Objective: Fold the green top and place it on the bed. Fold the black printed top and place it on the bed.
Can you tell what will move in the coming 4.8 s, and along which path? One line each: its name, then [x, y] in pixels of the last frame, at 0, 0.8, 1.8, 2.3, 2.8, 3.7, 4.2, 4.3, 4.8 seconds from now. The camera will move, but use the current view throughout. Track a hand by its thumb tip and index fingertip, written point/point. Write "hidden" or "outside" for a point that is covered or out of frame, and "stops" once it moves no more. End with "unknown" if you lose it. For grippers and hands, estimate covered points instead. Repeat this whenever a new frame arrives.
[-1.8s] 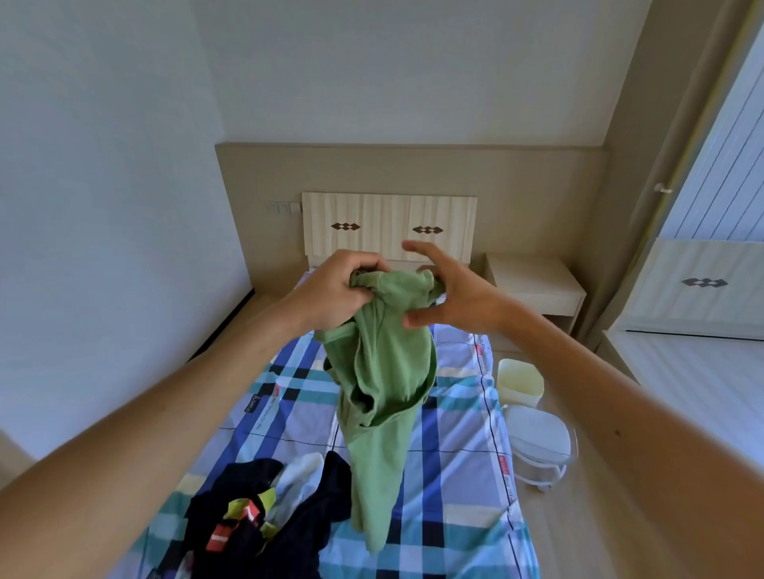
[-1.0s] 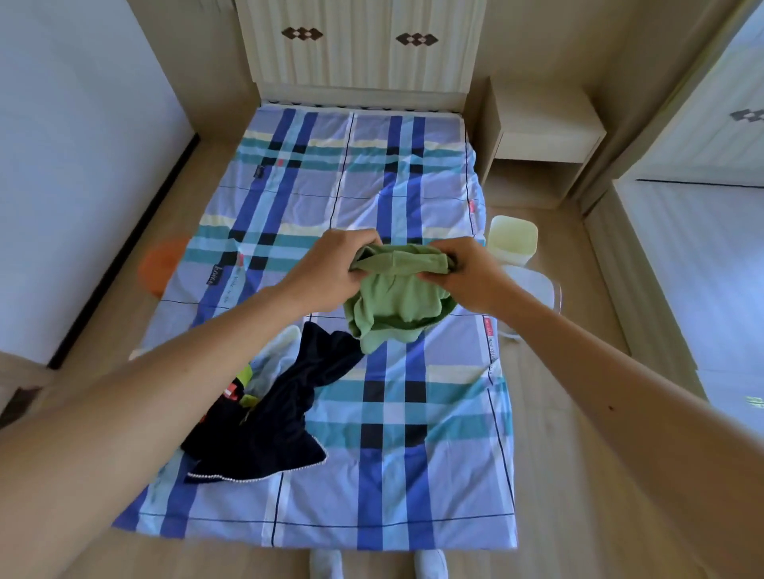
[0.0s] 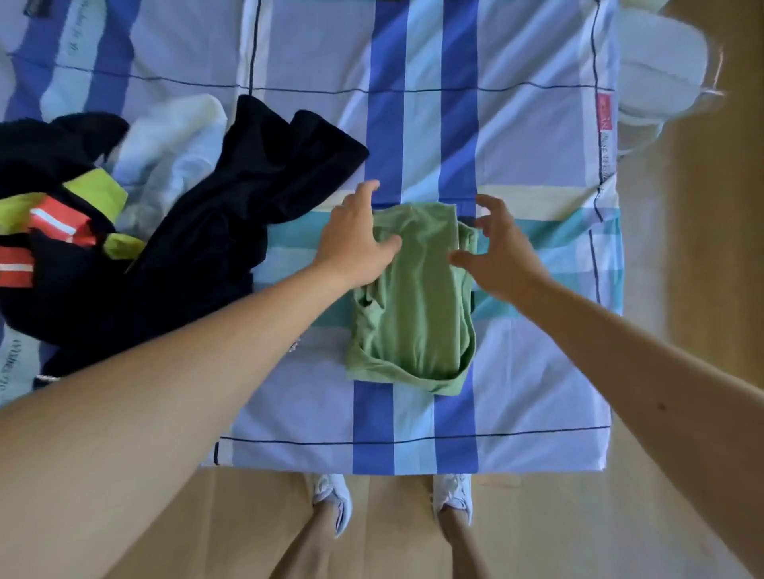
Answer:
green top: [413, 298] [495, 289] [538, 318] [538, 318] [538, 318] hidden hidden hidden hidden
black printed top: [57, 233] [57, 233] [57, 233] [57, 233] outside hidden hidden hidden hidden
left hand: [400, 240]/[379, 191] [474, 309]/[466, 228] [349, 294]/[329, 246] [104, 249]/[38, 189] outside unknown
right hand: [447, 257]/[473, 204] [542, 320]/[550, 240] [464, 319]/[489, 255] [241, 268]/[253, 202] [59, 282]/[72, 191] unknown

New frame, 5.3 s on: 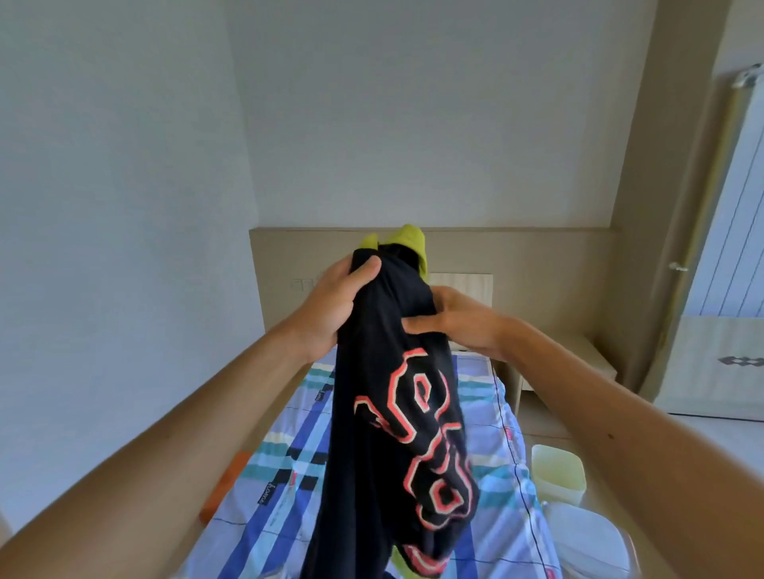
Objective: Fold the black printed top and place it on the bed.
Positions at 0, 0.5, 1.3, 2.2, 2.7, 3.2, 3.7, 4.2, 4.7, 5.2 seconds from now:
black printed top: [394, 412] [377, 419] [381, 428] [382, 442] [395, 437] [393, 529] outside [385, 566] outside outside
left hand: [376, 258]/[391, 260] [332, 264]/[321, 257] [353, 322]/[352, 332] [277, 302]/[281, 314] [310, 311]/[301, 307] [303, 368]/[297, 376] [313, 412]/[309, 408] [350, 435]/[348, 426] outside outside
right hand: [399, 328]/[390, 305] [406, 340]/[402, 353] [409, 271]/[394, 244] [498, 266]/[480, 253] [498, 279]/[491, 294] [499, 395]/[503, 406] [482, 438]/[480, 443] [447, 450]/[457, 443] outside [509, 571]/[514, 574]

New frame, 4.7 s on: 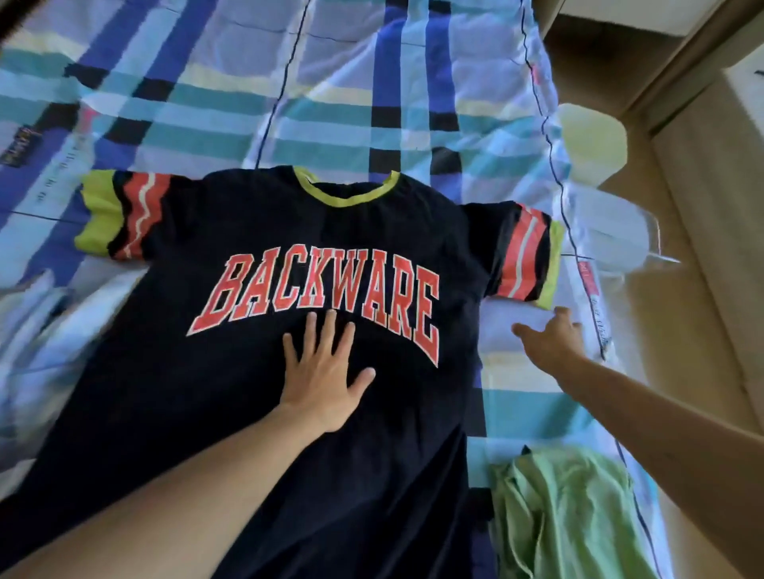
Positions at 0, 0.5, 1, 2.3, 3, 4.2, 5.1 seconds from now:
black printed top: [304, 346] [319, 325] [307, 326] [333, 349] [334, 344] [277, 541] [286, 506]
left hand: [371, 367]/[349, 320] [370, 371]/[345, 325] [370, 372]/[346, 325] [126, 208]/[113, 201] [296, 254]/[287, 226] [122, 464]/[158, 442] outside
right hand: [517, 329]/[552, 318] [528, 267]/[538, 270] [429, 215]/[439, 183] [378, 320]/[394, 288] [393, 267]/[405, 225] [414, 514]/[417, 495] [443, 430]/[462, 362]

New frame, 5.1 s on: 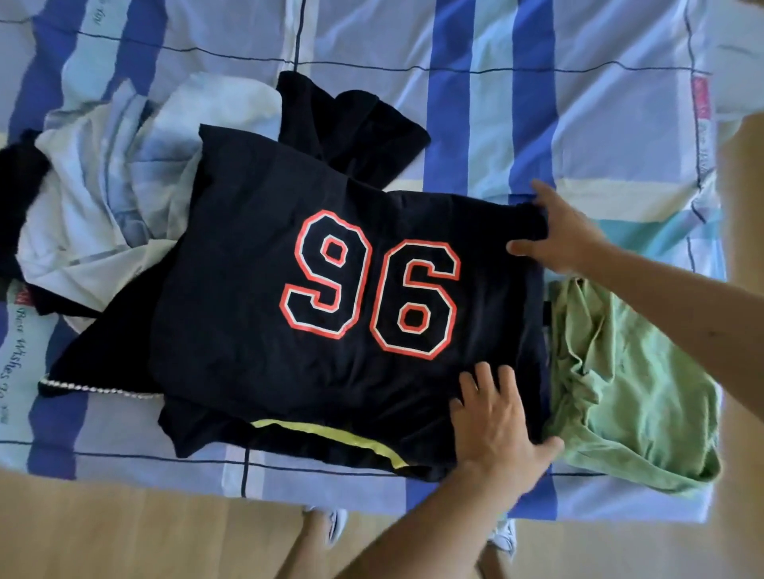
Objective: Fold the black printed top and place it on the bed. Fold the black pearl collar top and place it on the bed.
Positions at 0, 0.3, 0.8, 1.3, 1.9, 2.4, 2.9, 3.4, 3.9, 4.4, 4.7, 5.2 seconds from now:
black printed top: [358, 304] [359, 305] [359, 303] [260, 301] [261, 296] [385, 326] [708, 383] [627, 356] stops
black pearl collar top: [346, 134] [346, 134] [346, 134] [346, 134] [346, 134] [346, 134] [346, 134] [346, 134] [346, 134] [242, 223] outside hidden
left hand: [556, 442]/[507, 384] [513, 447]/[493, 370] [485, 418]/[492, 374] [160, 367]/[156, 336] [201, 306]/[163, 293] [365, 361]/[338, 288] [633, 377]/[592, 338] [611, 444]/[616, 356] [309, 336]/[295, 244] [98, 209]/[141, 193] unknown
right hand: [507, 248]/[534, 184] [522, 195]/[538, 200] [493, 243]/[499, 241] [218, 64]/[244, 68] [306, 299]/[311, 286] [440, 346]/[428, 269] outside [650, 435]/[669, 368] [483, 345]/[507, 280] [251, 320]/[275, 204] unknown

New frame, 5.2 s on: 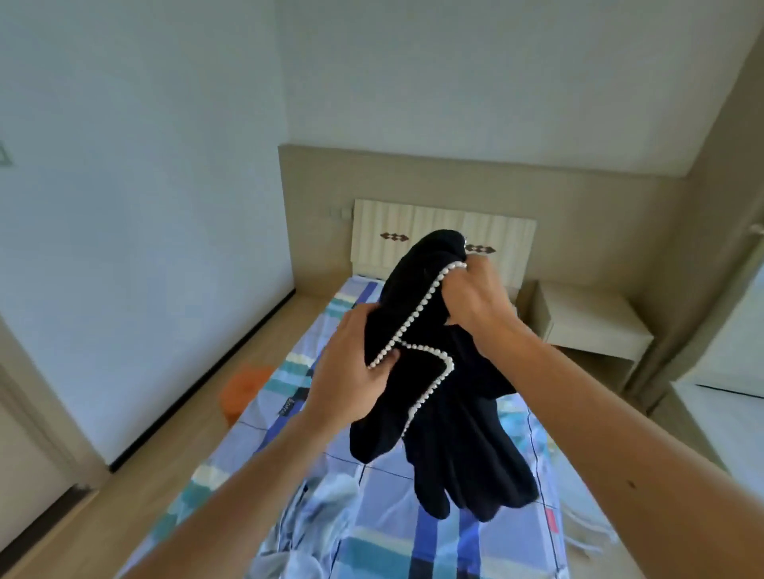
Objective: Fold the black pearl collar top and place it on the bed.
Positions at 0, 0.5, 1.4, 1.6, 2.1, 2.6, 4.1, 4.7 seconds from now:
black pearl collar top: [442, 382] [457, 349] [374, 405] [369, 407] [426, 378] [411, 394] [382, 576] [383, 559]
left hand: [398, 354]/[390, 316] [399, 224]/[398, 225] [446, 230]/[445, 239] [370, 260]/[386, 250] [274, 277]/[275, 280] [321, 315]/[338, 326] outside [383, 530]/[379, 525]
right hand: [452, 276]/[439, 283] [623, 224]/[592, 219] [412, 356]/[406, 320] [491, 342]/[483, 344] [584, 289]/[567, 269] [586, 316]/[567, 313] [474, 576]/[502, 574] [430, 491]/[434, 487]

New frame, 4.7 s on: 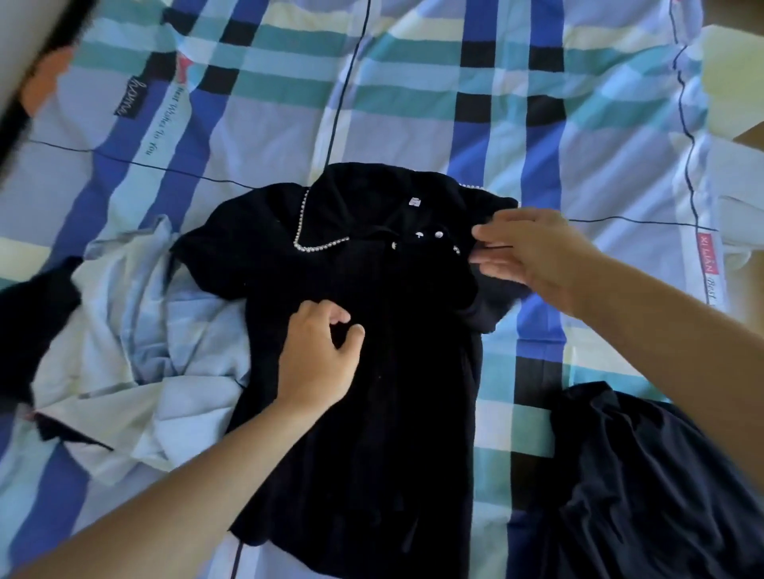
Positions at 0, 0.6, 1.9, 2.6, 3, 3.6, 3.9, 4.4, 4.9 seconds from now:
black pearl collar top: [370, 358] [355, 360] [381, 359] [387, 394] [392, 392] [449, 410] [376, 417] [364, 396] [686, 546]
left hand: [359, 325]/[351, 316] [182, 210]/[180, 218] [366, 192]/[365, 179] [280, 474]/[259, 454] [375, 447]/[381, 374] [464, 498]/[439, 412] [324, 370]/[364, 394] [355, 408]/[328, 372] outside/[637, 486]
right hand: [474, 237]/[480, 228] [419, 349]/[420, 295] [509, 232]/[518, 220] [443, 480]/[473, 464] [446, 416]/[478, 405] [532, 417]/[536, 393] [359, 392]/[375, 372] [388, 420]/[420, 358] outside

